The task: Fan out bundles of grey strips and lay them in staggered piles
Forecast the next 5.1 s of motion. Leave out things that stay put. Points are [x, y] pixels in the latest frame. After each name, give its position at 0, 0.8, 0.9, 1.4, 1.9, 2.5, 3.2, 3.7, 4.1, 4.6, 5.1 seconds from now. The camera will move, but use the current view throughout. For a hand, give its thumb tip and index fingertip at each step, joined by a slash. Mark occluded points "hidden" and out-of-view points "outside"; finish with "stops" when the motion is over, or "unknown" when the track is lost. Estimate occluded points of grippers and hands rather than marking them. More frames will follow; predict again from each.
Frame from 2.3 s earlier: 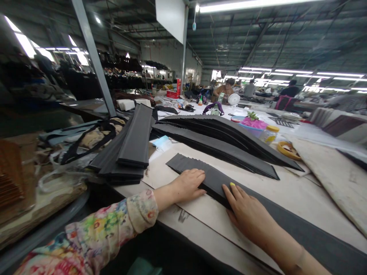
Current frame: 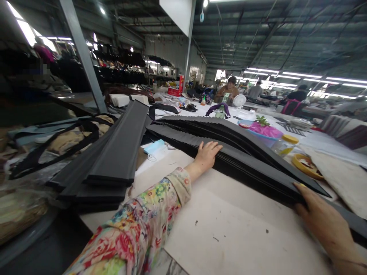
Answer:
bundle of long grey strips: [249, 167] [237, 160] [232, 158] [236, 159] [235, 155] [238, 155] [234, 154] [235, 154] [248, 159] [260, 166] [257, 164]
left hand: [213, 154]/[222, 147] [219, 160]/[223, 148] [223, 159]/[223, 148] [223, 154]/[221, 149] [306, 188]/[301, 177] [308, 201]/[292, 187] [310, 198]/[295, 189] [310, 198]/[295, 189] [365, 220]/outside outside outside
right hand: [300, 200]/[297, 183] [291, 201]/[293, 186] [295, 198]/[294, 186] [309, 205]/[317, 199] [312, 204]/[320, 198] outside outside outside outside unknown

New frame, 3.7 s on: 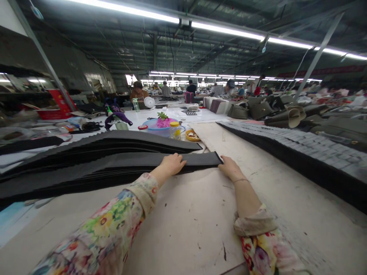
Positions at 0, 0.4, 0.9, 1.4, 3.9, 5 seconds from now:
bundle of long grey strips: [132, 161] [140, 160] [150, 160] [147, 161] [133, 159] [133, 159]
left hand: [184, 162]/[180, 160] [206, 156]/[209, 155] [213, 161]/[215, 162] [213, 162]/[215, 163] [218, 189]/[223, 187] [218, 194]/[222, 190]
right hand: [217, 161]/[219, 158] [223, 167]/[226, 162] unknown

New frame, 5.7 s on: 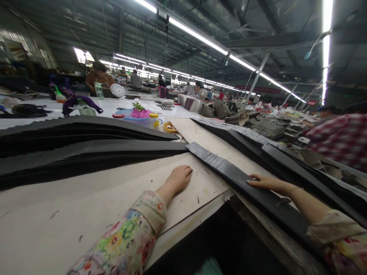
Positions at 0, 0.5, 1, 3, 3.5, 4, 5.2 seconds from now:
bundle of grey strips with shiny fanned ends: [258, 191] [264, 199] [224, 211] [144, 258] [145, 259] [144, 255] [147, 253]
left hand: [191, 174]/[194, 171] [210, 204]/[208, 188] [207, 225]/[215, 191] [149, 261]/[143, 221] outside/[125, 228] [133, 263]/[132, 225] [131, 235]/[135, 231]
right hand: [248, 180]/[247, 179] [258, 190]/[261, 173] [248, 244]/[244, 180] outside [147, 273]/[132, 274] [155, 270]/[147, 268] outside/[149, 270]

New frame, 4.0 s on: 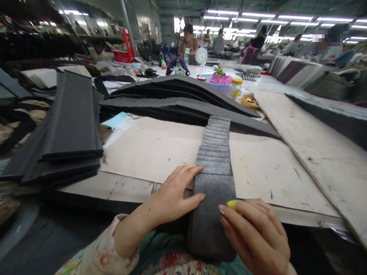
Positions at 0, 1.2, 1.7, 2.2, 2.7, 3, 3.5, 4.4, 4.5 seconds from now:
left hand: [201, 195]/[205, 170] [204, 176]/[206, 176] [218, 182]/[225, 181] [221, 182]/[233, 178] [228, 192]/[230, 189] [225, 194]/[229, 190] [208, 189]/[213, 181] [201, 195]/[210, 185] [196, 196]/[207, 186]
right hand: [221, 215]/[217, 208] [217, 218]/[213, 210] [218, 217]/[213, 209] [220, 215]/[212, 205] [220, 216]/[213, 204] [220, 213]/[213, 203] [223, 203]/[224, 188] [211, 196]/[210, 180] [211, 200]/[209, 182]

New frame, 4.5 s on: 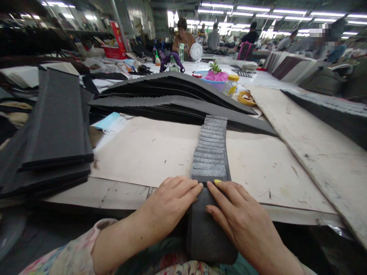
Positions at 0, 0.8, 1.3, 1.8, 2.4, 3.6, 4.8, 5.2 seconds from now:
left hand: [194, 201]/[205, 190] [198, 172]/[196, 176] [220, 173]/[228, 162] [217, 177]/[224, 173] [222, 188]/[222, 187] [205, 187]/[202, 180] [188, 166]/[192, 163] [195, 166]/[195, 167]
right hand: [210, 206]/[207, 185] [209, 205]/[208, 184] [210, 207]/[210, 186] [210, 206]/[211, 188] [210, 206]/[212, 191] [206, 193]/[204, 178] stops

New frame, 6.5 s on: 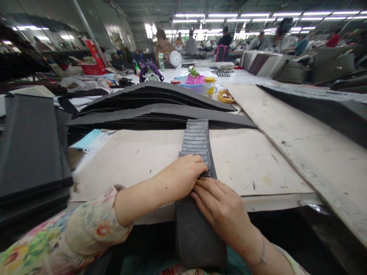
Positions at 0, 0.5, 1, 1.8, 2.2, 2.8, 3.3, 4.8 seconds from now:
left hand: [200, 174]/[206, 176] [198, 179]/[205, 175] [186, 184]/[188, 171] [184, 183]/[186, 179] [183, 185]/[181, 175] [182, 187]/[185, 175] [190, 194]/[187, 177] [195, 194]/[203, 176]
right hand: [196, 195]/[189, 187] [195, 195]/[190, 187] [195, 185]/[193, 167] [190, 184]/[187, 178] [191, 183]/[186, 173] [191, 183]/[187, 176] [215, 170]/[209, 167] [215, 178]/[206, 173]

